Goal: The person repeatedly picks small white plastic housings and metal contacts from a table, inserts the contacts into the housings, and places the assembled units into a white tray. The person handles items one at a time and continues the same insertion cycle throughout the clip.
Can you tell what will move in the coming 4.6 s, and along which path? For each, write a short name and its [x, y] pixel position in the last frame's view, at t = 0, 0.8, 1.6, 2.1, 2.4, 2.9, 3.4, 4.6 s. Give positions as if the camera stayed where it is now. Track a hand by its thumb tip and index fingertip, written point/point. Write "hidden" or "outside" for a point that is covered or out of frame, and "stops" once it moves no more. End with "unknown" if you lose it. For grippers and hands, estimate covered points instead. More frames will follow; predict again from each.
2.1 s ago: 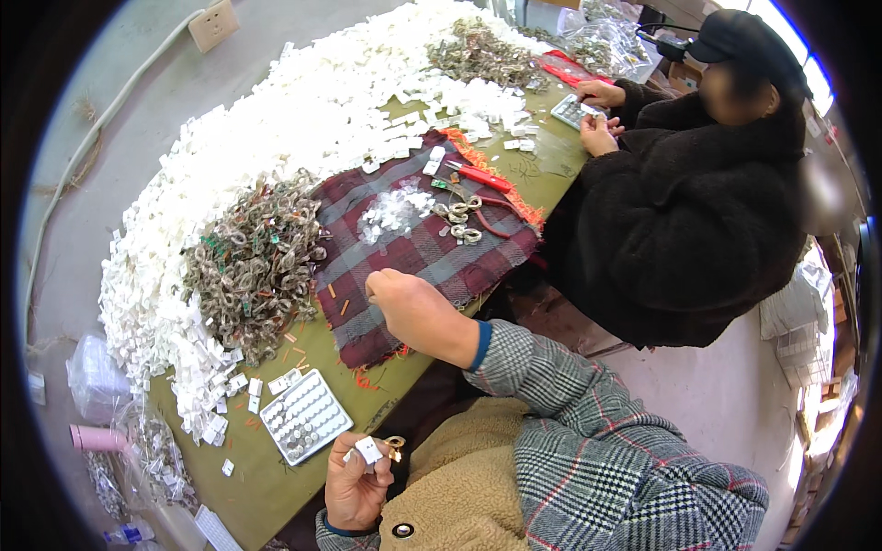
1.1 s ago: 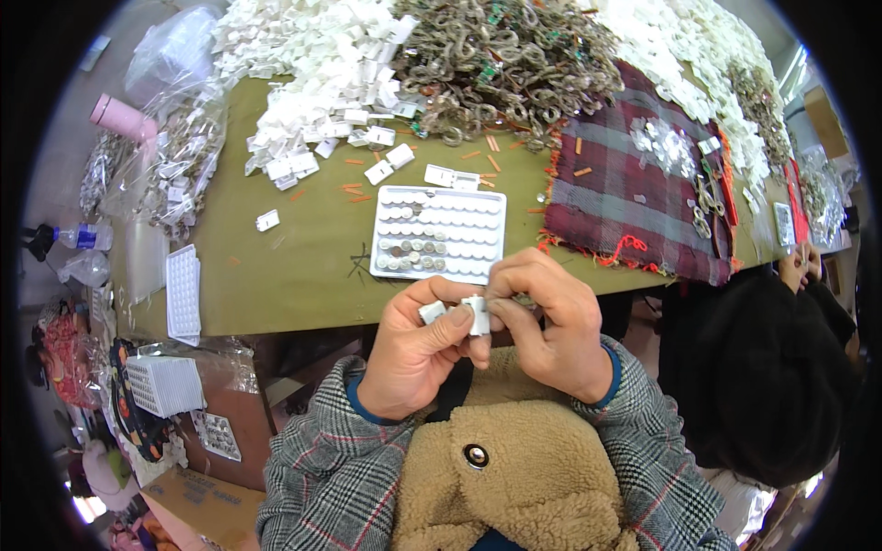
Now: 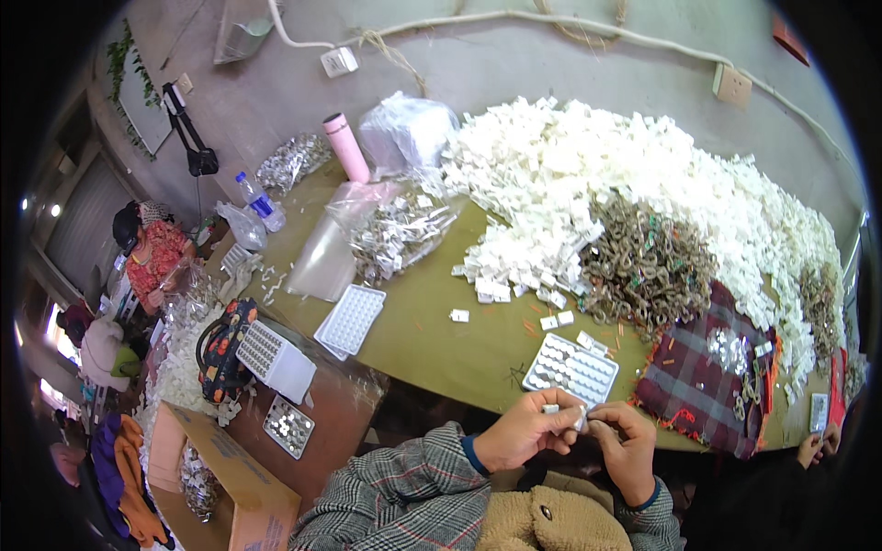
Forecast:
white plastic housing with coiled wire: [579, 417] [404, 211] hidden hidden hidden hidden hidden hidden
white hinged plastic housing: [557, 320] [557, 320] [557, 320] [557, 320] hidden hidden hidden [597, 368]
left hand: [573, 403]/[580, 402] [400, 232]/[401, 201] [440, 275]/[442, 260] [512, 324]/[511, 314] [566, 323]/[570, 322] [583, 343]/[582, 334] [622, 410]/[625, 402] [580, 365]/[594, 366]
right hand: [595, 428]/[598, 416] [653, 399]/[653, 395] [654, 399]/[655, 393] [646, 401]/[648, 393] [646, 401]/[648, 394] [645, 400]/[648, 394] [633, 409]/[625, 408] [689, 349]/[682, 358]

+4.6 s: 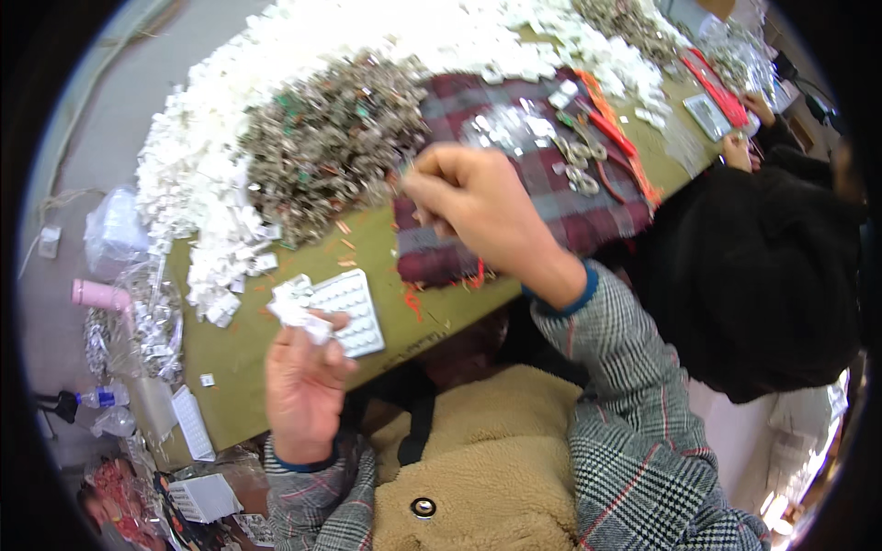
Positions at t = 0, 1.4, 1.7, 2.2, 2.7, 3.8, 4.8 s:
white hinged plastic housing: [303, 320] [317, 397] [318, 394] [344, 389] [401, 415] [686, 513] [408, 383]
coiled wire with contact board: [405, 171] [364, 392] [365, 388] [390, 386] [377, 372] [470, 291] [474, 399]
left hand: [290, 330]/[314, 311] [320, 415]/[345, 384] [324, 412]/[343, 382] [348, 411]/[368, 380] [415, 428]/[405, 402] [585, 530]/[590, 502] [403, 385]/[403, 370]
right hand: [406, 188]/[413, 203] [467, 390]/[432, 378] [493, 314]/[460, 304] [520, 345]/[519, 334] [401, 380]/[391, 370] [478, 287]/[475, 281] [429, 368]/[425, 370]

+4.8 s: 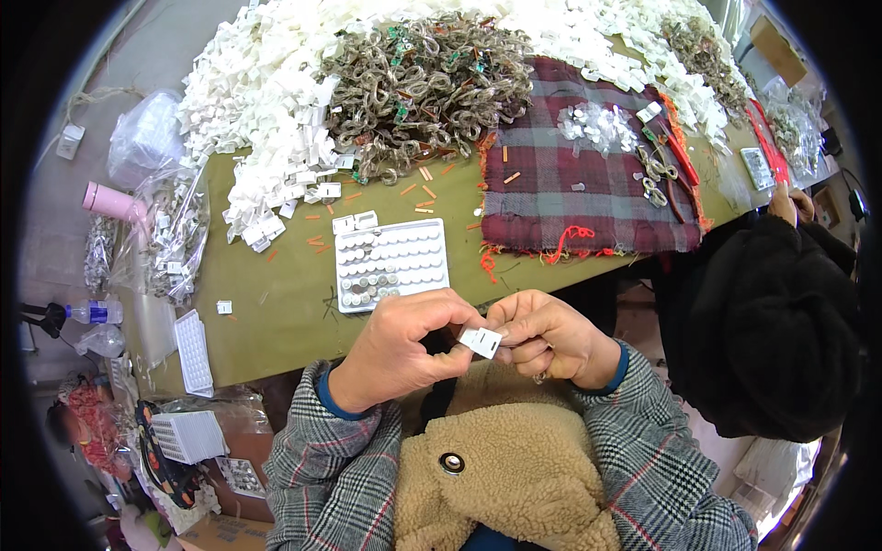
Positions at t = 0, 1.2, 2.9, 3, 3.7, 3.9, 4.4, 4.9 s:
white hinged plastic housing: [480, 342] [452, 320] [444, 331] [439, 332] [367, 323] [362, 322] [358, 325] [395, 324]
coiled wire with contact board: [535, 369] [461, 329] hidden hidden hidden hidden [385, 342] [424, 344]
left hand: [468, 344]/[473, 328] [441, 329]/[448, 318] [441, 349]/[451, 332] [434, 349]/[444, 332] [356, 338]/[370, 322] [350, 335]/[366, 317] [351, 340]/[359, 321] [383, 337]/[396, 319]
right hand: [497, 331]/[490, 333] [472, 336]/[466, 324] [450, 347]/[455, 333] [448, 342]/[451, 329] [407, 243]/[406, 236] [404, 234]/[390, 222] [512, 208]/[507, 200] [558, 218]/[554, 206]

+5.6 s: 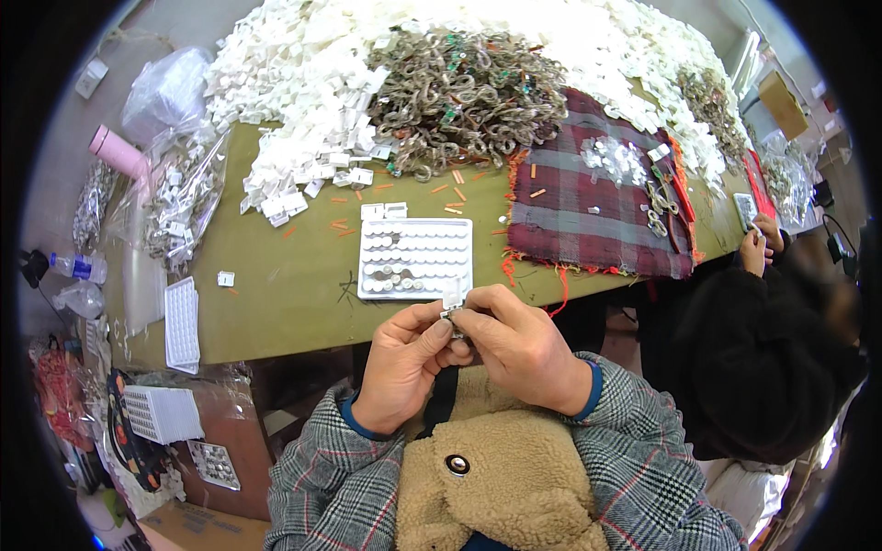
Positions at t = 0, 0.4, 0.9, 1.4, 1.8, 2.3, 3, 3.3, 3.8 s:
white hinged plastic housing: [452, 309] [438, 303] [405, 313] [394, 303] [420, 296] [408, 304] [437, 328] [469, 322] [486, 332]
silver button cell: hidden hidden hidden [424, 288] [425, 308] hidden hidden hidden hidden
left hand: [437, 321]/[453, 303] [423, 324]/[441, 307] [403, 319]/[415, 314] [389, 307]/[403, 298] [408, 316]/[422, 298] [397, 318]/[410, 302] [424, 319]/[446, 321] [453, 307]/[477, 315] [469, 317]/[486, 320]
right hand: [472, 335]/[460, 313] [449, 329]/[439, 308] [452, 284]/[448, 252] [434, 280]/[428, 267] [436, 310]/[436, 295] [415, 350]/[407, 311] [444, 342]/[443, 314] [482, 341]/[486, 317] [596, 221]/[596, 213]

